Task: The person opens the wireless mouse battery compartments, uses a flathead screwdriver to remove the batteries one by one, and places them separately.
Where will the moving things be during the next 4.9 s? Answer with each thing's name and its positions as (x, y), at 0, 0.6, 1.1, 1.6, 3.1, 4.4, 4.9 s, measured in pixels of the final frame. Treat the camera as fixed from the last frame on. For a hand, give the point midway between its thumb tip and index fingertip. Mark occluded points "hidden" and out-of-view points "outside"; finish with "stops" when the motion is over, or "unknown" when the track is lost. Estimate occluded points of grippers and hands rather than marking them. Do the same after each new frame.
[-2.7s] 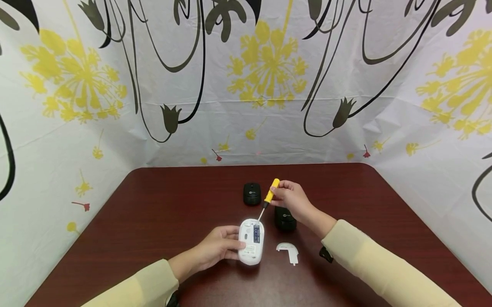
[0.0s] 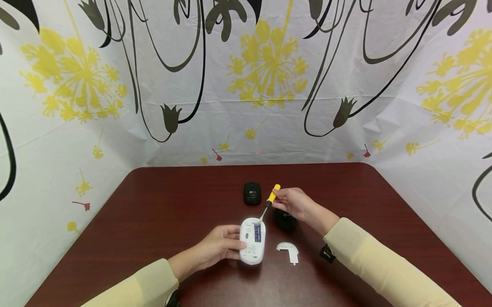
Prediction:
yellow-handled screwdriver: (270, 201) (283, 190) (302, 193) (312, 200) (311, 211) stops
right hand: (278, 191) (290, 176) (308, 179) (316, 188) (315, 202) (313, 195) (293, 194)

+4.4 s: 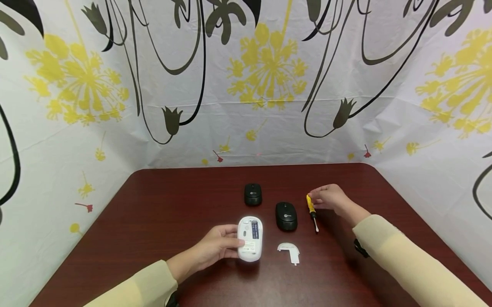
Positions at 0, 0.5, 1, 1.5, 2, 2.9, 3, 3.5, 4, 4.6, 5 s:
dark blue battery: (255, 230) (256, 230) (258, 231) (260, 235) (260, 237) (260, 236) (261, 230) (269, 217) (289, 210) (307, 232) (310, 243)
right hand: (313, 195) (294, 194) (276, 208) (266, 223) (264, 230) (265, 227) (265, 223) (275, 210) (292, 204) (309, 226) (313, 239)

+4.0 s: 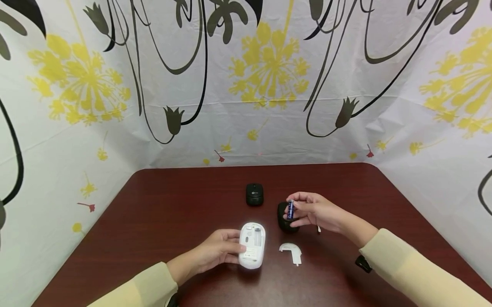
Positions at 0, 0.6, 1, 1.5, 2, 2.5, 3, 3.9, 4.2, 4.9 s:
white wireless mouse: (251, 246) (249, 244) (249, 244) (248, 243) (244, 240) (232, 227) (205, 206) (167, 202) (161, 203) (161, 204)
dark blue battery: (291, 210) (309, 232) (312, 243) (314, 252) (313, 254) (313, 254) (313, 254) (313, 254) (313, 255) hidden
left hand: (252, 244) (250, 243) (250, 242) (248, 242) (245, 239) (232, 227) (203, 206) (165, 201) (159, 202) (157, 204)
right hand: (293, 204) (311, 227) (315, 239) (317, 249) stops

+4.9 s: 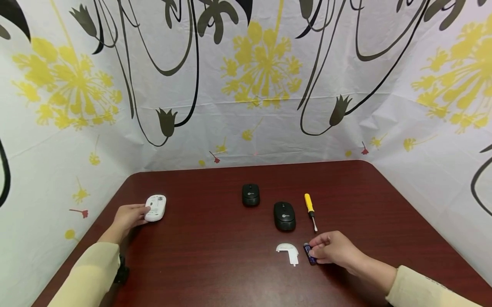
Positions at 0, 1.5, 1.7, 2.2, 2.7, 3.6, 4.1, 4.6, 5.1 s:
left hand: (151, 208) (145, 202) (147, 197) (177, 192) (228, 204) (275, 215) (279, 215) (281, 217) (285, 217)

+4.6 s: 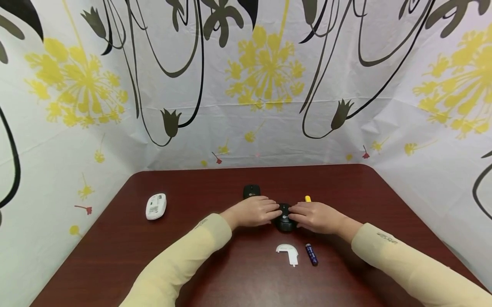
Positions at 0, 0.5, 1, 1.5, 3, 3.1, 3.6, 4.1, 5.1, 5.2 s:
black wireless mouse: (285, 217) (285, 218) (286, 218) (285, 217) (274, 214) (273, 216) (268, 219) (264, 227) (261, 233) (261, 233)
black battery cover: hidden hidden hidden hidden hidden hidden (274, 209) (270, 215) (268, 221) (268, 221)
left hand: (282, 218) (285, 218) (286, 217) (285, 214) (271, 212) (270, 210) (264, 211) (261, 220) (261, 232) (261, 232)
right hand: (297, 222) (296, 220) (297, 220) (298, 217) (287, 211) (286, 210) (281, 210) (276, 217) (274, 223) (274, 222)

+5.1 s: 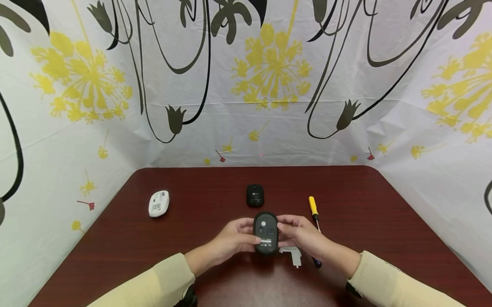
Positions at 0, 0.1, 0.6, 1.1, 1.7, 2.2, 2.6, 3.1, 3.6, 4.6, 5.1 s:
black battery cover: (272, 221) (272, 221) (273, 222) (273, 222) (273, 224) (273, 222) (272, 219) (273, 215) (279, 205) (278, 224) (279, 226)
right hand: (278, 223) (278, 223) (275, 221) (272, 225) (272, 227) (271, 225) (271, 221) (273, 217) (281, 206) (282, 225) (285, 227)

